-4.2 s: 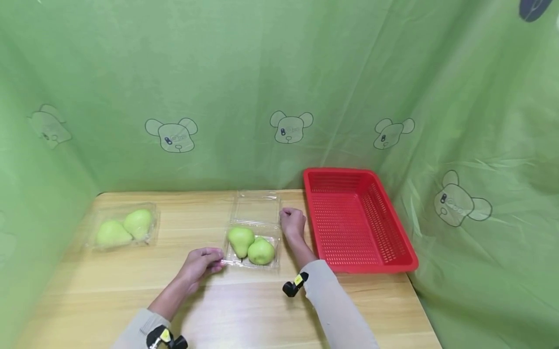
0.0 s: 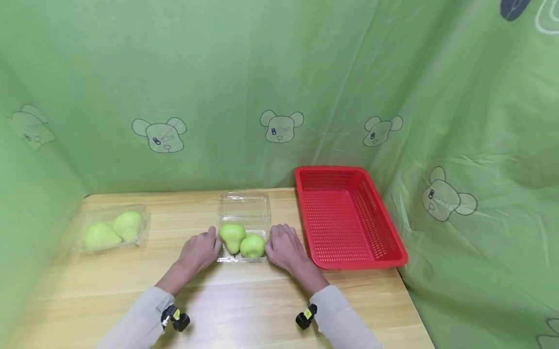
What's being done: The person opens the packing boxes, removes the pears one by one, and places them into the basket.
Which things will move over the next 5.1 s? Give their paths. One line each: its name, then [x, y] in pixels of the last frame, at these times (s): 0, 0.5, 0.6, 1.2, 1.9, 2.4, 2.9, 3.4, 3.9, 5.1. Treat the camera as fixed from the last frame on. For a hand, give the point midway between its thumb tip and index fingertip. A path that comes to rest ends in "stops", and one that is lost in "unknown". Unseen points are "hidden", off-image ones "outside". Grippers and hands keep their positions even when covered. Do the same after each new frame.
green pear: [252, 246] [252, 246] [252, 246] [251, 246] [252, 245] [254, 234] [262, 218] [281, 194] [308, 180] [339, 190]
right hand: [286, 239] [276, 231] [271, 234] [264, 241] [266, 239] [270, 230] [278, 214] [296, 193] [325, 179] [355, 187]

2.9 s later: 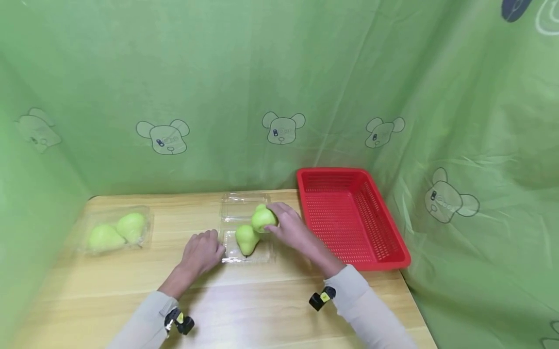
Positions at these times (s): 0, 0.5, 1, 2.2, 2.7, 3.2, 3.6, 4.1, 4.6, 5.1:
green pear: [264, 219] [282, 195] [310, 181] [341, 191] [343, 196] stops
right hand: [280, 215] [298, 194] [327, 180] [357, 188] [360, 194] [361, 196] [362, 196] [361, 194] [348, 182] [319, 186]

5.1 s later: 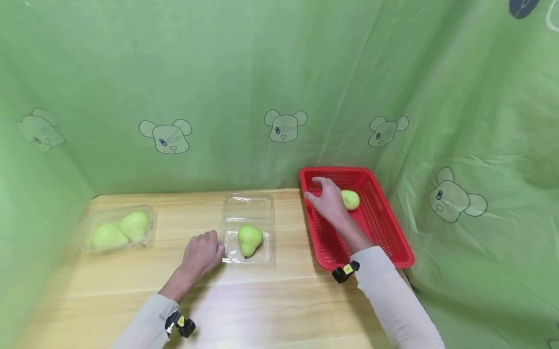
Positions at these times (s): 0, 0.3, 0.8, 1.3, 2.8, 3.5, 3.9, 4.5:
green pear: [250, 239] [250, 239] [250, 239] [249, 240] [249, 239] [259, 218] [277, 202] [304, 182]
right hand: [322, 186] [302, 195] [275, 216] [265, 230] [264, 234] [275, 212] [291, 198] [319, 178]

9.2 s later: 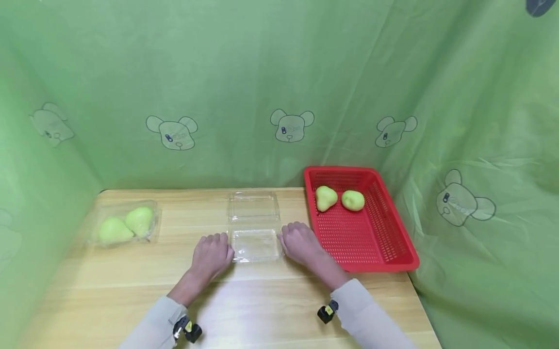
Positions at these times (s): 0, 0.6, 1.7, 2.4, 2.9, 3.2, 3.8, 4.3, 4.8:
open clear plastic clamshell box: [255, 227] [258, 227] [276, 222] stops
left hand: [240, 247] [245, 245] [266, 239] [265, 236] [246, 233] [230, 230] [191, 221] [153, 219] [110, 222]
right hand: [297, 236] [301, 242] [315, 237] [314, 233] [290, 226] [270, 224] [239, 219] [214, 217] [189, 223]

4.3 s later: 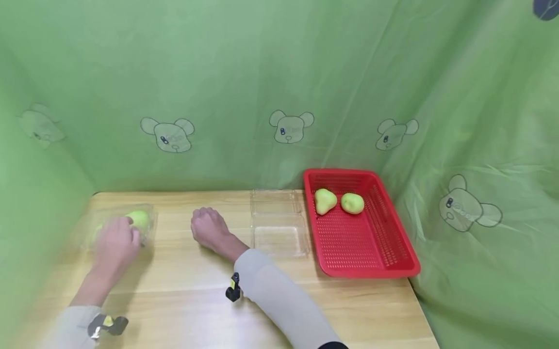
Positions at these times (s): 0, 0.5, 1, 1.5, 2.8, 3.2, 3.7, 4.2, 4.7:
closed clear plastic box of two pears: [122, 227] [122, 227] [122, 227] [120, 232] [150, 241] [170, 242] [191, 247] [200, 250] [206, 251]
left hand: [148, 225] [103, 228] [94, 237] [96, 239] [127, 255] [148, 253] [171, 258] [179, 260] [182, 267]
right hand: [212, 222] [186, 228] [171, 232] [167, 239] [204, 237] [220, 239] [241, 245] [252, 244] [256, 243]

